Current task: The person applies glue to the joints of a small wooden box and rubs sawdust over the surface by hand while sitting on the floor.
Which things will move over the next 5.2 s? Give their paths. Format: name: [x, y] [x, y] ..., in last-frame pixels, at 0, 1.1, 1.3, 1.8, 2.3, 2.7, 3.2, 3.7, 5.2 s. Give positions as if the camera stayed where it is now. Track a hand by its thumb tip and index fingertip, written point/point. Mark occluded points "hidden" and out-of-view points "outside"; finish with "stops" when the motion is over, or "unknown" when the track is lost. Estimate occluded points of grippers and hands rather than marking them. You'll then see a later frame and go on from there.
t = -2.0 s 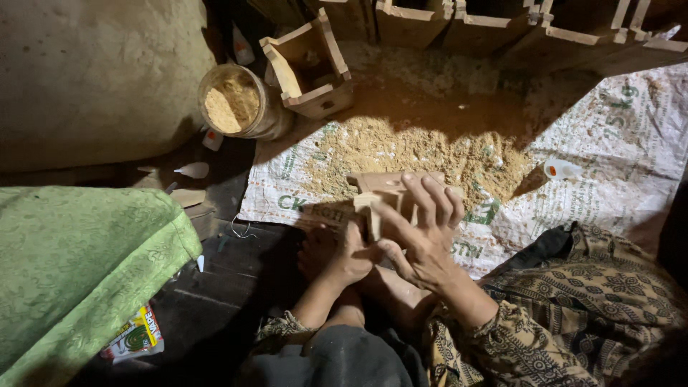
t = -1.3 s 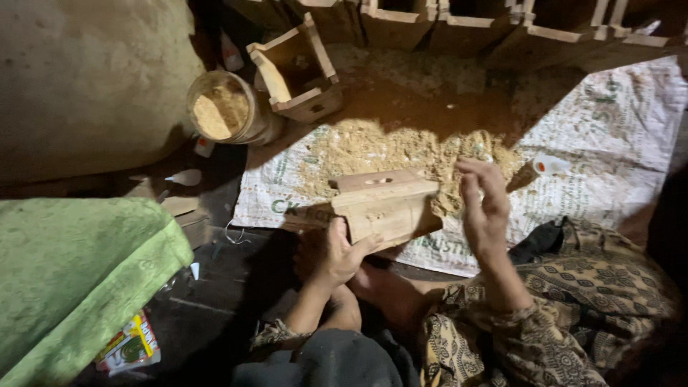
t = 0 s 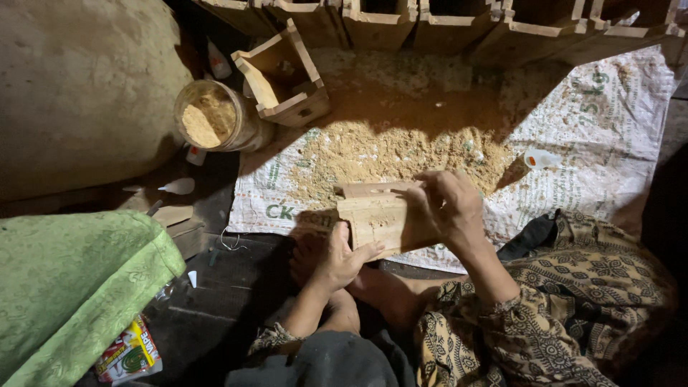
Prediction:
left hand: [386, 247]/[370, 236] [382, 245]/[366, 237] [384, 245]/[364, 239] [381, 242]/[363, 235] [371, 249]/[362, 244] [370, 255]/[363, 248] [381, 238]/[368, 232] [386, 237]/[370, 240] [386, 236]/[377, 214]
right hand: [418, 192]/[423, 182] [382, 210]/[394, 183] [440, 167]/[440, 160] [474, 180]/[469, 178] [383, 208]/[386, 206] [387, 196]/[381, 198] [468, 181]/[472, 171] [459, 175]/[459, 177] [361, 252]/[351, 215]

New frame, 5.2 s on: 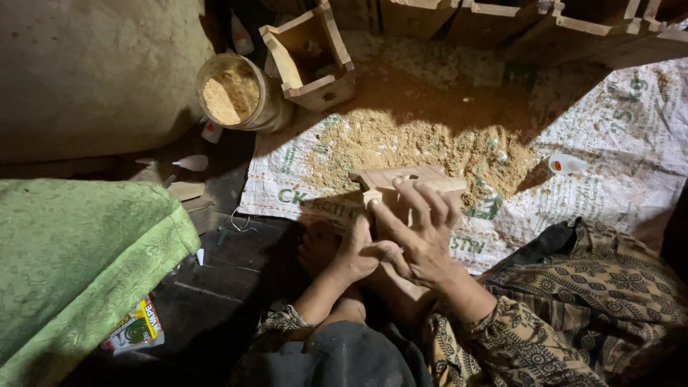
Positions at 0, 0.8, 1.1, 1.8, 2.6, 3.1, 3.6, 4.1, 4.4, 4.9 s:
small wooden box: [406, 199] [407, 202] [407, 200] [402, 207] stops
left hand: [405, 229]/[397, 206] [398, 232]/[383, 230] [392, 238]/[384, 226] [394, 230]/[382, 224] [392, 227]/[381, 217] [397, 227]/[386, 219] [401, 229]/[389, 219] [399, 231]/[383, 227] [399, 230]/[384, 226] [389, 234]/[375, 228]
right hand: [380, 244]/[372, 205] [379, 241]/[372, 209] [374, 241]/[365, 207] [474, 180]/[475, 182] [459, 195]/[459, 186] [455, 192]/[458, 174] [481, 187]/[477, 185] [433, 196]/[439, 194] [428, 196]/[433, 186] [468, 177]/[470, 171]

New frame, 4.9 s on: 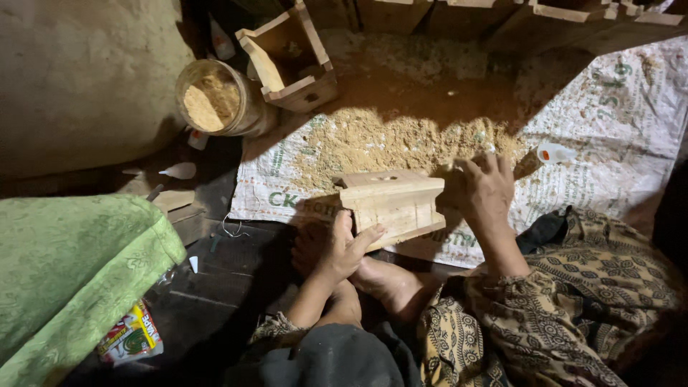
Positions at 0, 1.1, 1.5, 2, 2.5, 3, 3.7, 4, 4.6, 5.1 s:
small wooden box: [391, 207] [391, 211] [393, 212] [387, 200] [389, 202] [386, 199] stops
small white glue bottle: [555, 154] [555, 154] [555, 154] [555, 154] [554, 156] [435, 183] [379, 217] [372, 220] stops
left hand: [378, 232]/[365, 227] [397, 233]/[375, 233] [394, 231]/[375, 229] [379, 222]/[362, 230] [379, 225]/[368, 217] [386, 220]/[357, 210] [388, 217]/[383, 218] [375, 226]/[368, 236] [387, 224]/[374, 240] [388, 222]/[378, 233]
right hand: [456, 170]/[458, 164] [416, 186]/[420, 185] [417, 184]/[415, 178] [532, 160]/[559, 165] [546, 166]/[557, 153] [431, 191]/[443, 177] [390, 225]/[387, 214] [388, 232]/[387, 221] stops

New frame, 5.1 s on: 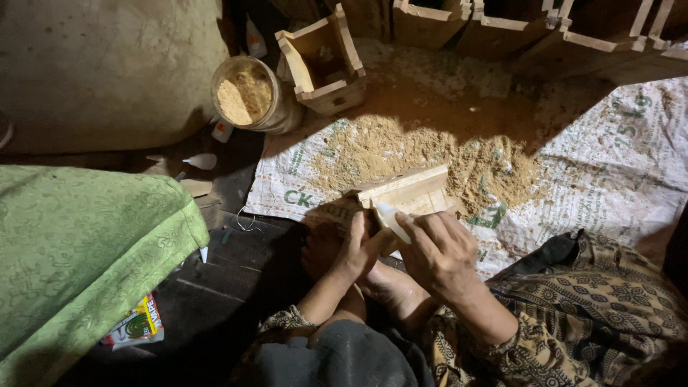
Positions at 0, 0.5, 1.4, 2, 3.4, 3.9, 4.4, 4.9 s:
small white glue bottle: [392, 219] [402, 216] [422, 209] [437, 204] [442, 204] [388, 224] [391, 226] [400, 219]
left hand: [405, 227]/[393, 237] [399, 230]/[384, 219] [398, 231]/[385, 212] [397, 228]/[377, 214] [395, 231]/[373, 215] [395, 231]/[383, 240] [394, 234]/[389, 239] [400, 229]/[383, 232]
right hand: [408, 232]/[406, 226] [410, 226]/[412, 221] [432, 221]/[431, 216] [447, 215]/[444, 209] [448, 209]/[446, 201] [396, 236]/[394, 225] [399, 241]/[400, 231] [408, 231]/[407, 224]

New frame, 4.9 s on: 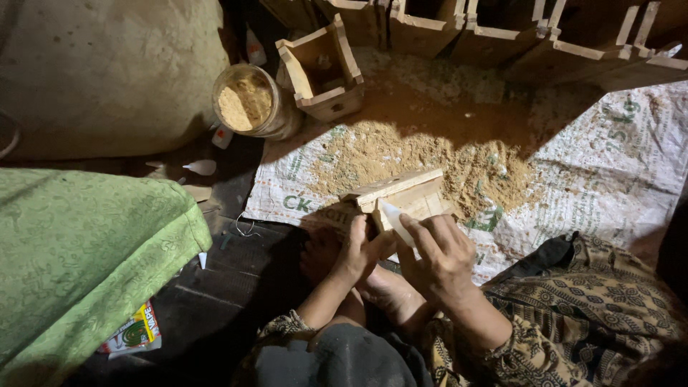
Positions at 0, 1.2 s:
small white glue bottle: [399, 223] [455, 202]
left hand: [398, 233]/[381, 236] [392, 228]/[373, 212]
right hand: [406, 234]/[406, 227] [458, 207]/[459, 199]

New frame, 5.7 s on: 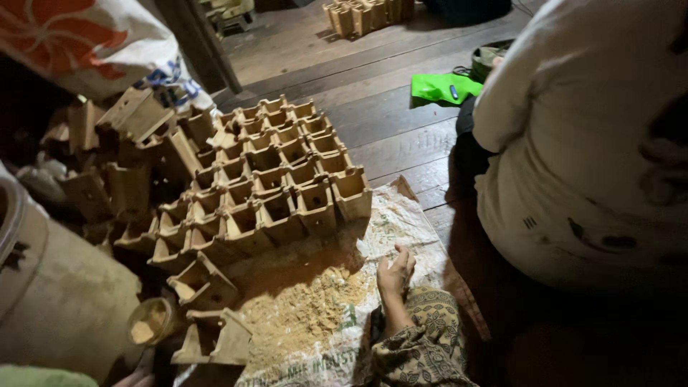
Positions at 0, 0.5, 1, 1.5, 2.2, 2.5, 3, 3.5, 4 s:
small wooden box: [214, 341] [215, 341] [189, 360] [203, 343] [285, 324] [280, 328] [299, 343] [257, 338] [232, 339]
right hand: [383, 260]/[396, 245] [377, 276]/[378, 260] [343, 293]/[337, 284] [291, 327]/[288, 324] [310, 323]/[307, 306] [286, 324]/[295, 317] [313, 285]/[316, 316] [325, 303]/[323, 278] [295, 385]/[289, 379]

